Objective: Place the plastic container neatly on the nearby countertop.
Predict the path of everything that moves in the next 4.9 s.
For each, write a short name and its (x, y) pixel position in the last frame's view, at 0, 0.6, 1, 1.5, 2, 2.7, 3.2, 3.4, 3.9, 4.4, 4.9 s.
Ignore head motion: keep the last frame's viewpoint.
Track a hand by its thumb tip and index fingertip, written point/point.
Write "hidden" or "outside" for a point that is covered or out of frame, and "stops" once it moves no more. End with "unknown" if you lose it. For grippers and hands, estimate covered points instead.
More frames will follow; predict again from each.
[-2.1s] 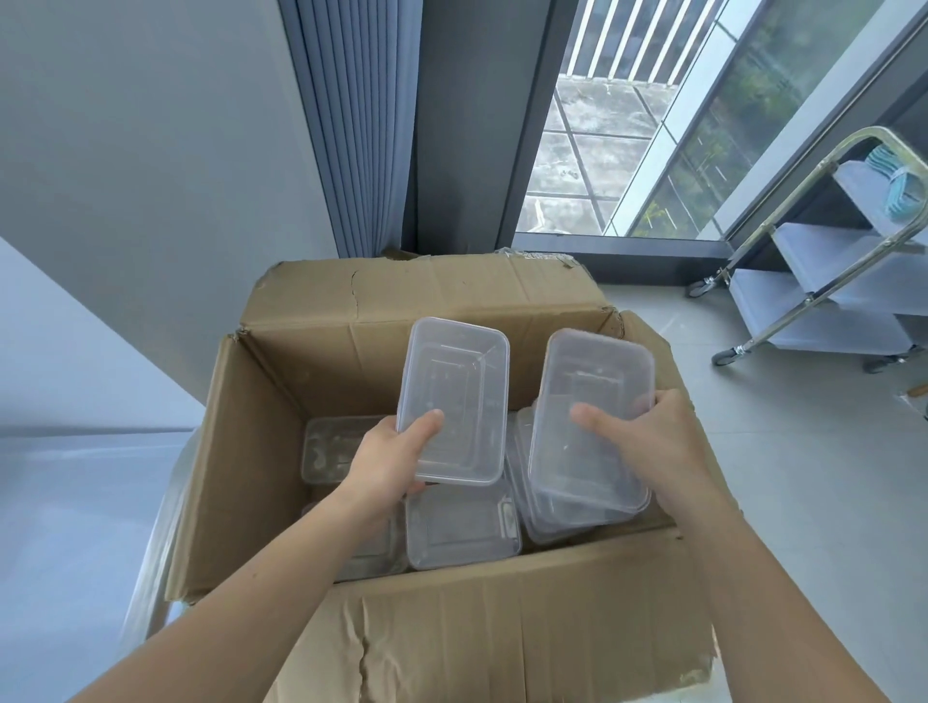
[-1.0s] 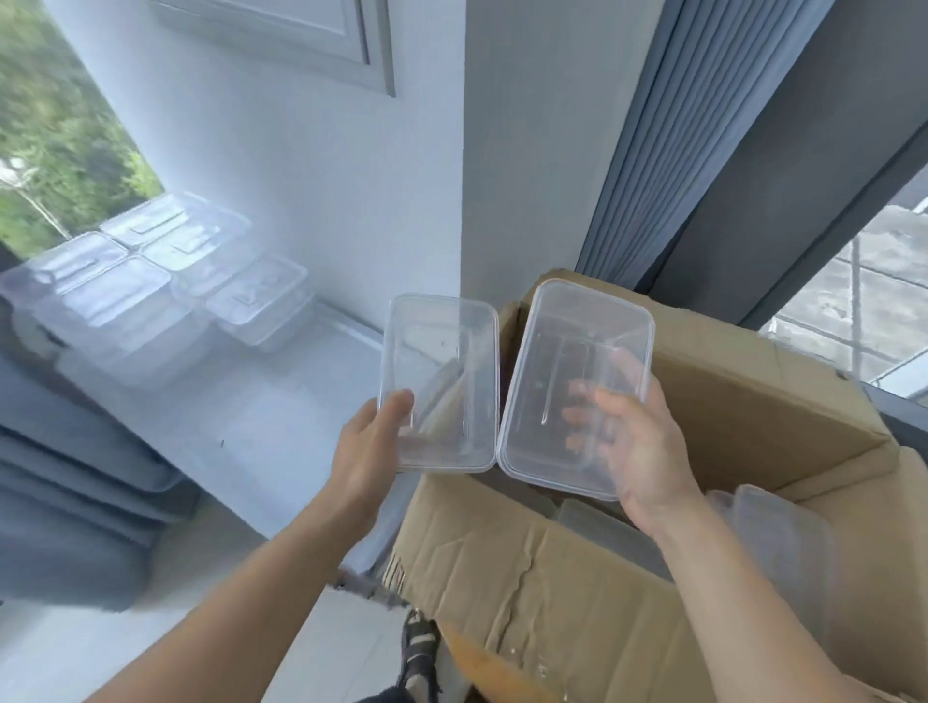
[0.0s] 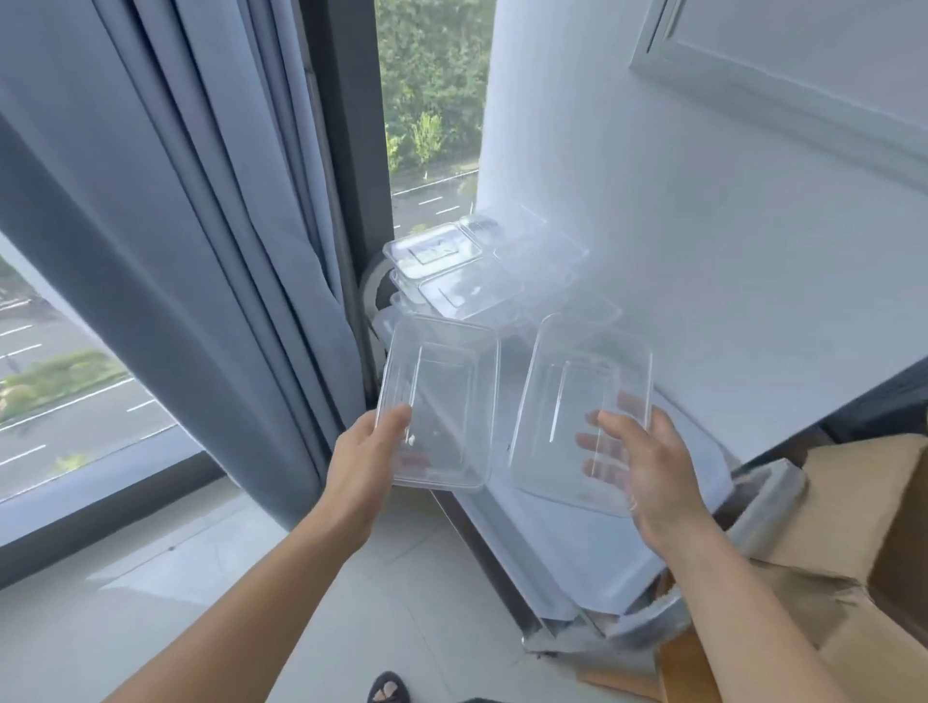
clear lidded plastic container: (439, 403) (474, 297) (502, 255) (501, 230) (531, 245) (530, 376) (503, 380) stops
clear lidded plastic container: (581, 413) (587, 338) (591, 302) (581, 298) stops
left hand: (407, 409)/(421, 424) (449, 292)/(452, 306) (487, 246)/(484, 258) (484, 214)/(484, 234) (509, 232)/(505, 241) (499, 376)/(506, 375) (467, 381)/(464, 394) (465, 376)/(467, 392) (463, 376)/(463, 388) (476, 399)/(473, 408) (587, 471)/(608, 449)
right hand: (601, 412)/(612, 394) (601, 339)/(611, 336) (606, 303)/(611, 310) (593, 299)/(596, 316) (606, 272)/(606, 286) (543, 383)/(570, 372) (513, 382)/(536, 391) (513, 385)/(529, 392) (515, 385)/(521, 398) (526, 391)/(545, 408) (631, 505)/(672, 513)

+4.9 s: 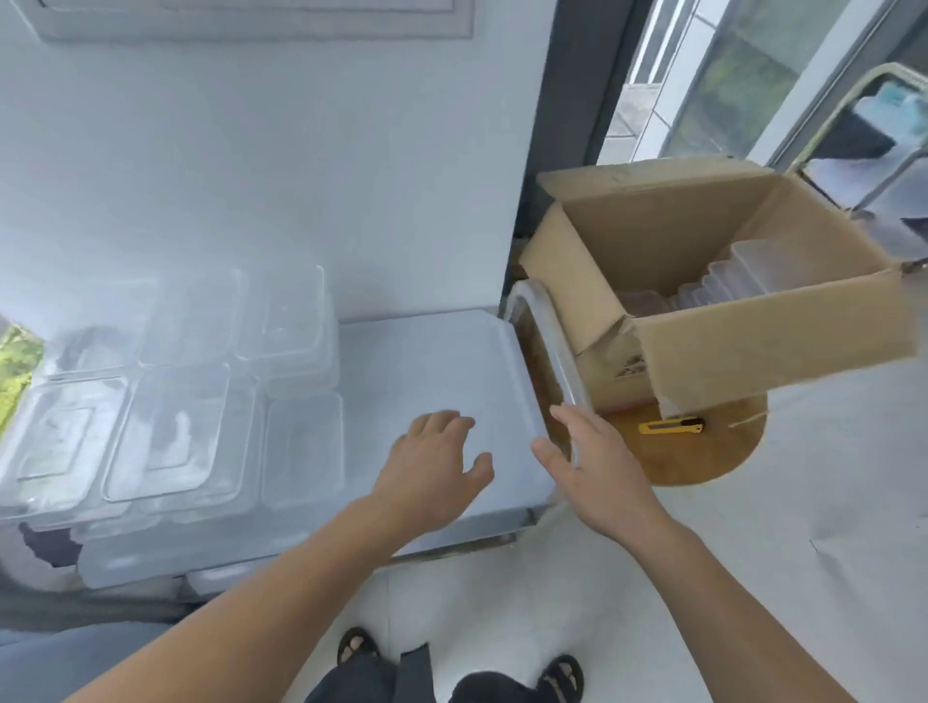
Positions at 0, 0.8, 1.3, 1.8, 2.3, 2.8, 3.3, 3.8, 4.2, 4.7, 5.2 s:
clear lidded plastic container: hidden hidden (698, 328) (698, 328) (689, 339) (686, 234) (667, 165) (620, 168) (622, 168) (632, 175) (672, 175)
clear lidded plastic container: hidden hidden hidden (643, 347) (643, 347) (643, 347) (643, 347) (607, 368) (609, 374) (631, 309) (725, 196)
left hand: (487, 447)/(470, 410) (803, 353)/(774, 312) (735, 257)/(708, 234) (680, 270)/(649, 262) (665, 289)/(632, 286) (672, 251)/(626, 260) (640, 187)/(621, 207) (597, 189)/(566, 204) (592, 197)/(578, 197) (607, 194)/(578, 207) (636, 201)/(612, 205)
right hand: (537, 432)/(549, 400) (849, 380)/(839, 348) (781, 265)/(767, 246) (674, 296)/(655, 286) (668, 342)/(669, 330) (676, 232)/(696, 235) (667, 196)/(657, 223) (617, 357)/(611, 352) (623, 359)/(612, 353) (638, 293)/(620, 292) (719, 210)/(725, 193)

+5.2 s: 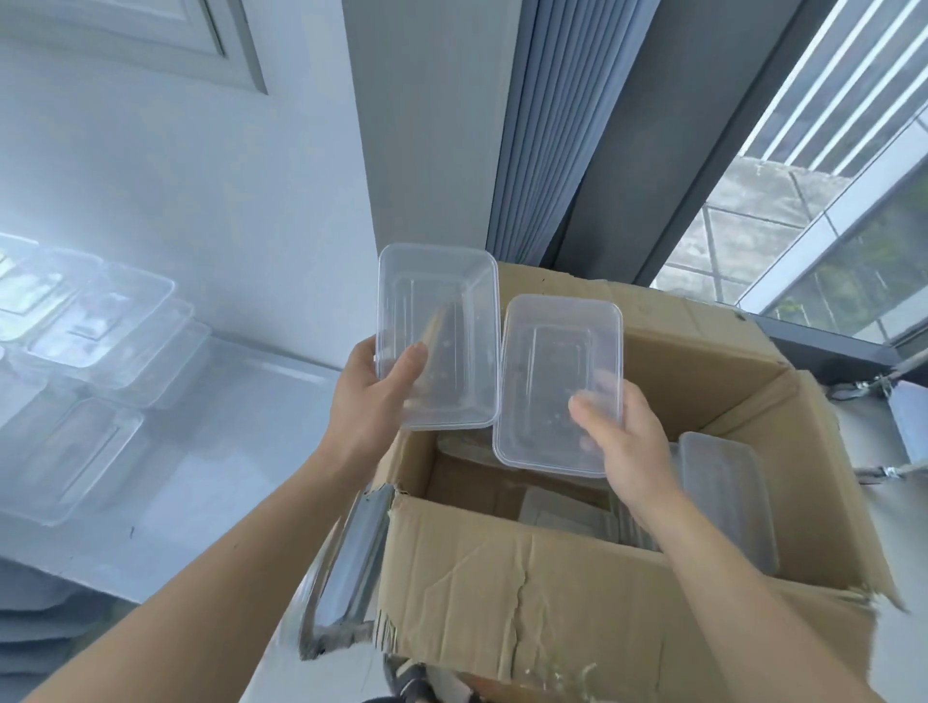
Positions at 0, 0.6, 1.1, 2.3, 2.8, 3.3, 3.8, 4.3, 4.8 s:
clear lidded plastic container: (438, 336) (271, 558) outside outside outside outside outside outside outside
clear lidded plastic container: (560, 384) (466, 526) (9, 590) outside (29, 446) (25, 441) outside stops
left hand: (422, 347)/(407, 338) (264, 568)/(243, 540) outside outside outside outside outside outside outside
right hand: (569, 396)/(584, 377) (478, 522)/(499, 444) (77, 550)/(126, 493) (33, 442)/(48, 443) (51, 438)/(89, 450) (50, 432)/(82, 456) outside (12, 414)/(49, 406) (22, 419)/(57, 423)

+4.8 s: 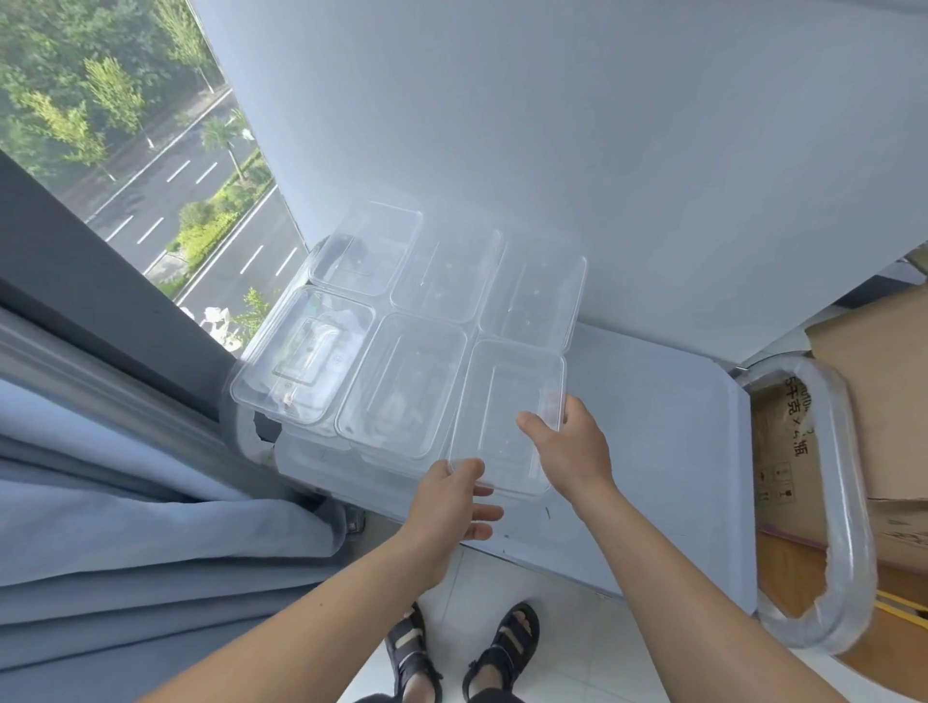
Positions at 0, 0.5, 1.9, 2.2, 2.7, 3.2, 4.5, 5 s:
left hand: (476, 462)/(477, 470) (471, 454)/(461, 472) (706, 614)/(681, 523) outside outside outside outside outside
right hand: (522, 409)/(537, 412) (529, 402)/(549, 405) (783, 622)/(796, 548) outside outside outside outside outside

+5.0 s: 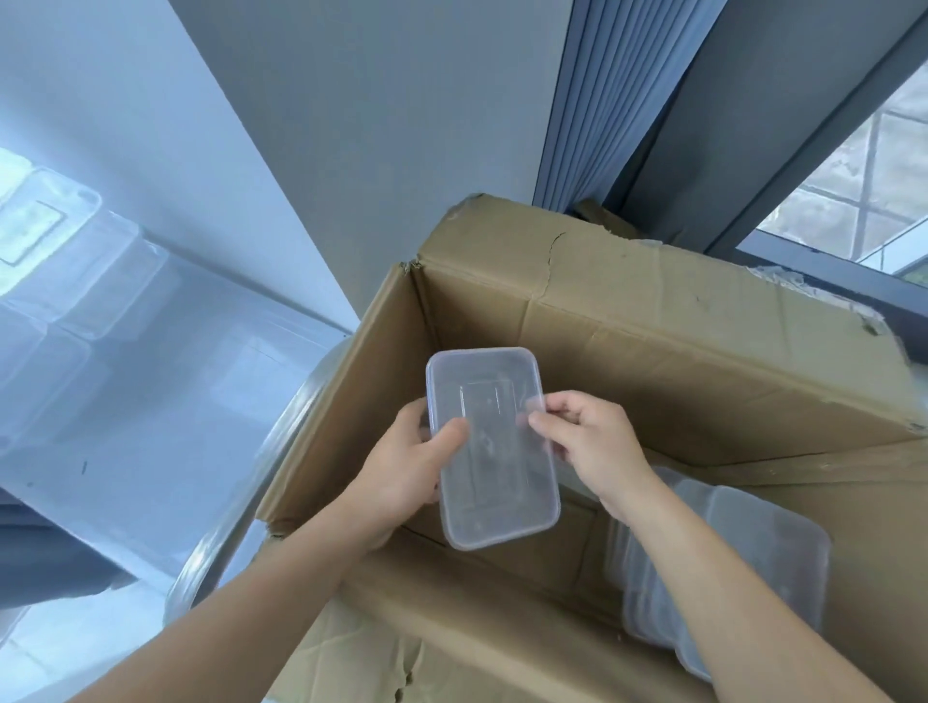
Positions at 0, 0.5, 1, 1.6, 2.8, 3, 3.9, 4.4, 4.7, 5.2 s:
clear lidded plastic container: (492, 446) (454, 438) (454, 431) (467, 431) (53, 626) outside outside outside outside outside
clear lidded plastic container: (473, 411) (473, 411) (480, 429) (509, 427) (268, 635) (54, 677) outside (138, 350) (174, 320) (175, 321)
left hand: (470, 417)/(451, 402) (431, 409)/(431, 392) (435, 402)/(423, 388) (449, 386)/(430, 382) outside outside outside outside outside outside
right hand: (532, 416)/(524, 411) (501, 421)/(516, 394) (484, 448)/(497, 429) (510, 432)/(552, 397) (352, 607)/(357, 562) (163, 627)/(145, 597) outside/(14, 417) (142, 361)/(184, 364) (165, 327)/(211, 340) (165, 319)/(214, 337)

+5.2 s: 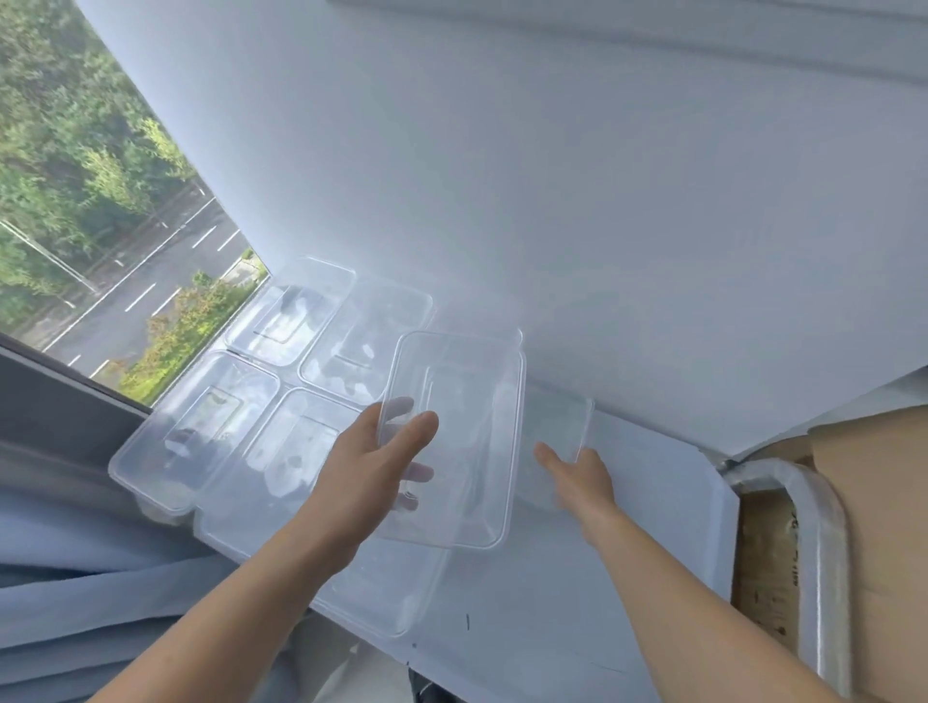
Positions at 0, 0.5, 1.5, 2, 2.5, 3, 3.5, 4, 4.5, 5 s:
clear lidded plastic container: (448, 438) (538, 445) (541, 431) (541, 433) (538, 418) stops
left hand: (431, 420)/(420, 401) (524, 422)/(503, 403) (534, 517)/(514, 470) (548, 519)/(513, 481) (599, 601)/(565, 515) outside outside unknown
right hand: (538, 444)/(564, 457) (594, 441)/(583, 418) (554, 437)/(562, 427) (562, 433)/(581, 435) (648, 509)/(674, 471) outside unknown

